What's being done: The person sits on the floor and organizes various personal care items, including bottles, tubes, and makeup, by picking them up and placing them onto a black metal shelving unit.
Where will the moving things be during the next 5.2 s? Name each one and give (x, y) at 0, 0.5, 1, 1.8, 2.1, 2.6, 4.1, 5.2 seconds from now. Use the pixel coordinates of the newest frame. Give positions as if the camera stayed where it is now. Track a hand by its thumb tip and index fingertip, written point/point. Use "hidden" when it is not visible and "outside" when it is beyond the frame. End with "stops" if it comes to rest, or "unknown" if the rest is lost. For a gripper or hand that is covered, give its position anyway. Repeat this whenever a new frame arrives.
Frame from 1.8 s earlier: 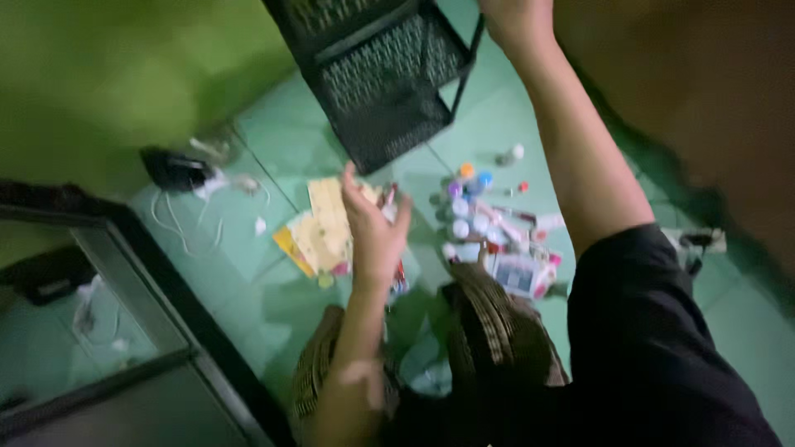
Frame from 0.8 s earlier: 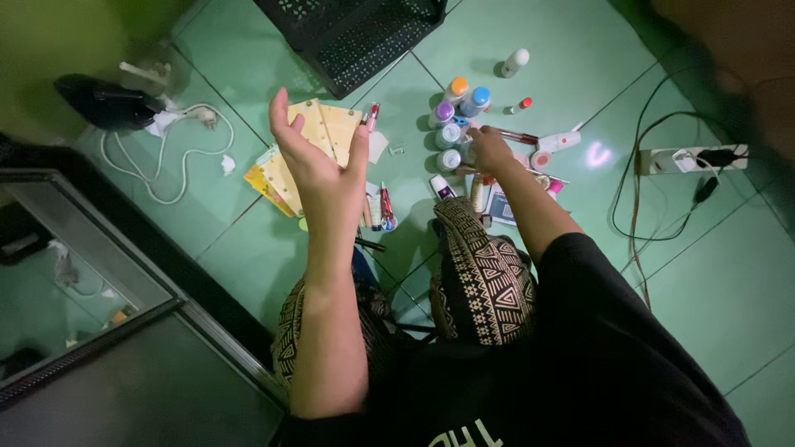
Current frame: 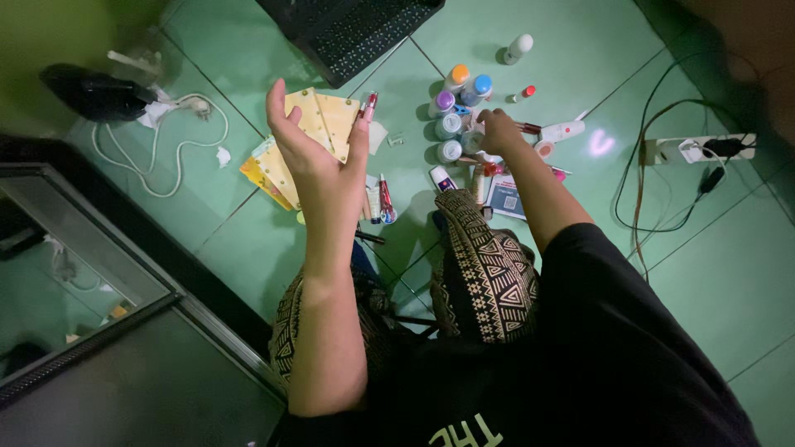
light blue bottle with red logo: (471, 143) (466, 145) (464, 142) (391, 136) (303, 115) (285, 132) (300, 114) hidden
left hand: (364, 122)/(280, 82) (364, 122)/(278, 84) (363, 119)/(280, 80) (441, 162)/(385, 85) (373, 133)/(321, 94) (358, 147)/(305, 109) (358, 131)/(300, 90) (363, 140)/(285, 96)
right hand: (481, 143)/(481, 121) (463, 165)/(469, 131) (464, 163)/(469, 127) (435, 120)/(403, 61) outside outside outside unknown

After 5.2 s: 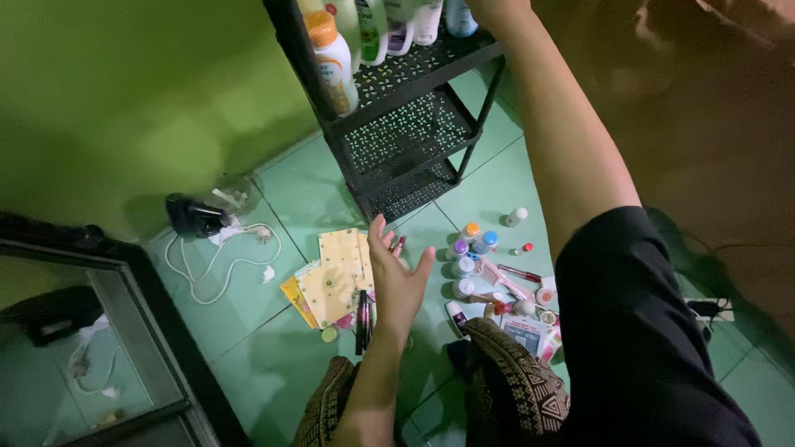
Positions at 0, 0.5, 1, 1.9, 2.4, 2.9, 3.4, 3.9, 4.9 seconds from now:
white bottle with orange cap: (470, 233) (470, 233) (470, 233) (460, 226) (472, 206) (441, 213) (427, 64) (366, 44) (353, 50)
left hand: (430, 248)/(380, 216) (428, 248)/(380, 216) (434, 244)/(382, 210) (430, 232)/(380, 205) (448, 234)/(401, 198) (433, 228)/(420, 206) (442, 236)/(379, 205) (435, 239)/(381, 207) (441, 241)/(385, 205)

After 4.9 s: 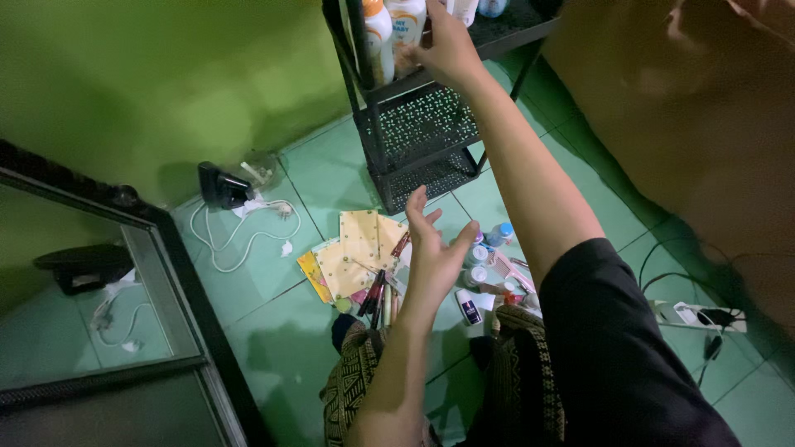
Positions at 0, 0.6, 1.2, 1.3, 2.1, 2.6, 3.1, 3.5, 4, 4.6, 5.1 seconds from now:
white bottle with purple cap: (477, 237) (477, 237) (477, 237) (477, 237) (477, 237) (482, 234) (522, 207) (496, 199) (473, 16) (443, 33) (439, 36)
left hand: (476, 224)/(422, 187) (478, 225)/(427, 187) (460, 215)/(401, 182) (455, 210)/(394, 176) (452, 212)/(408, 180) (461, 216)/(413, 180) (477, 238)/(425, 187) (476, 220)/(458, 193) (467, 230)/(410, 187) stops
right hand: (405, 51)/(415, 11) (410, 56)/(418, 9) (512, 196)/(521, 168) (512, 236)/(516, 213) (505, 253)/(505, 241) (475, 235)/(474, 229) (499, 181)/(499, 158) (470, 207)/(470, 174) (463, 20)/outside (440, 39)/(461, 6) (434, 42)/(455, 14)

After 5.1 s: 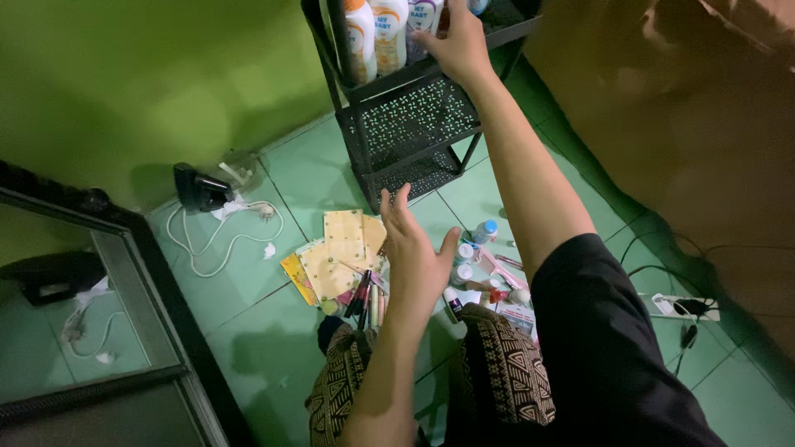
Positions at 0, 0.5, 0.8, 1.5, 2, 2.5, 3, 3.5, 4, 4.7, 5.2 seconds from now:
white bottle with purple cap: (422, 27) (424, 28) (423, 27) hidden hidden (438, 5) stops
white bottle with blue cap: (484, 231) (484, 231) (484, 231) (484, 231) (495, 227) (504, 195) (440, 199) (435, 200) (445, 191) (484, 123) outside
left hand: (456, 230)/(402, 183) (457, 232)/(403, 184) (458, 231)/(404, 183) (448, 232)/(402, 190) (453, 222)/(414, 181) (456, 231)/(416, 185) (455, 217)/(428, 183) (457, 233)/(427, 194) (456, 224)/(422, 185) (458, 223)/(420, 164) (451, 233)/(415, 178)
right hand: (417, 35)/(438, 6) (421, 39)/(439, 3) (420, 38)/outside (526, 218)/(533, 195) (496, 229)/(491, 213) (503, 193)/(514, 168) (437, 188)/(445, 148) (428, 225)/(438, 190) (439, 218)/(447, 187) (471, 144)/(489, 112) outside

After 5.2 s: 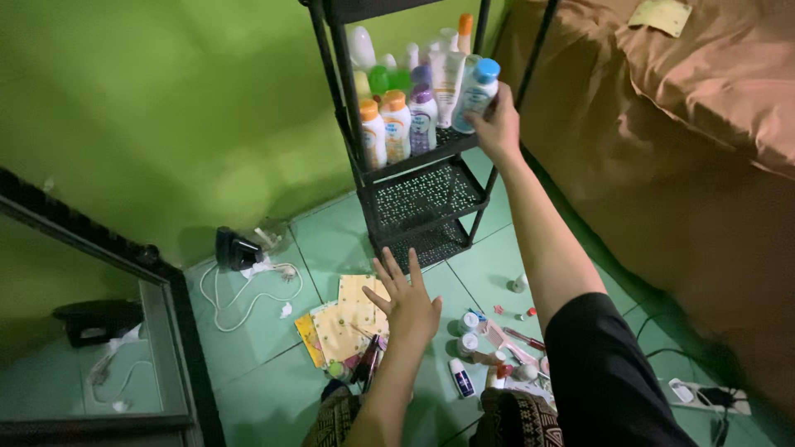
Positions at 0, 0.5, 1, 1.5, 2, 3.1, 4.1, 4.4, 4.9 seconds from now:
white bottle with blue cap: (476, 96) (452, 114) (450, 112) (448, 112) (446, 114) hidden (451, 118) stops
pale lilac bottle: (467, 344) (467, 344) (467, 344) (467, 344) (467, 344) (467, 344) hidden hidden (455, 273)
light blue bottle with red logo: (468, 323) (468, 323) (468, 323) (468, 323) (468, 323) (468, 323) hidden hidden (444, 247)
left hand: (440, 300)/(407, 250) (439, 298)/(408, 248) (440, 298)/(408, 248) (440, 299)/(409, 250) (441, 299)/(410, 250) (437, 308)/(401, 254) (436, 306)/(402, 258) (436, 304)/(401, 254) (430, 264)/(377, 240)
right hand: (466, 115)/(487, 84) (447, 132)/(464, 102) (448, 131)/(460, 103) (444, 132)/(459, 106) (442, 135)/(458, 106) (491, 292)/(496, 277) (453, 339)/(458, 315) (454, 345)/(456, 317) (466, 268)/(449, 237)

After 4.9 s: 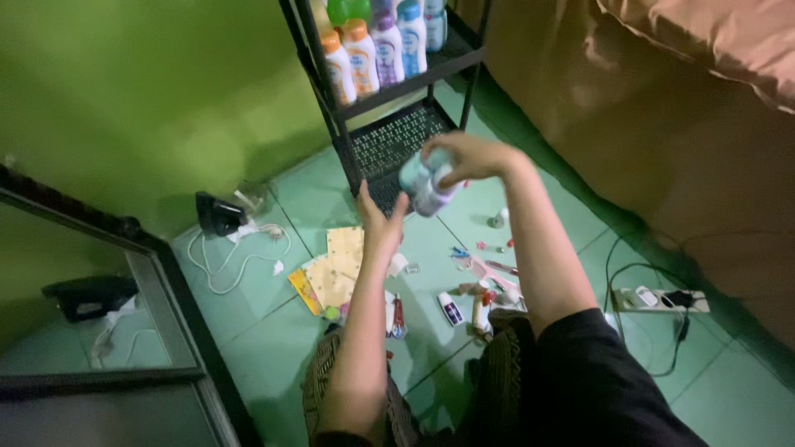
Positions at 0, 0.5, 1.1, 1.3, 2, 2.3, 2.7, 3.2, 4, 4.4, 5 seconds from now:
pale lilac bottle: (434, 194) (447, 194) (421, 176) (420, 168) (422, 167) (419, 164) (423, 158) (469, 2) (443, 29) (439, 27) (438, 33)
light blue bottle with red logo: (421, 169) (420, 167) (365, 174) (369, 171) (369, 172) (366, 174) (374, 171) (377, 175) (382, 171) (382, 169) (399, 164)
left hand: (410, 190)/(358, 171) (400, 187)/(426, 179) (351, 197)/(386, 172) (359, 195)/(392, 171) (360, 195)/(395, 169) (357, 199)/(389, 172) (361, 196)/(390, 167) (363, 200)/(396, 181) (365, 192)/(397, 175) (364, 192)/(397, 173) (380, 193)/(407, 182)
right hand: (444, 190)/(427, 161) (457, 194)/(437, 117) (420, 172)/(413, 120) (420, 170)/(411, 108) (421, 173)/(417, 90) (412, 168)/(417, 123) (421, 167)/(420, 139) (463, 13)/outside (438, 44)/(453, 11) (442, 46)/(455, 18) (425, 134)/(417, 107)

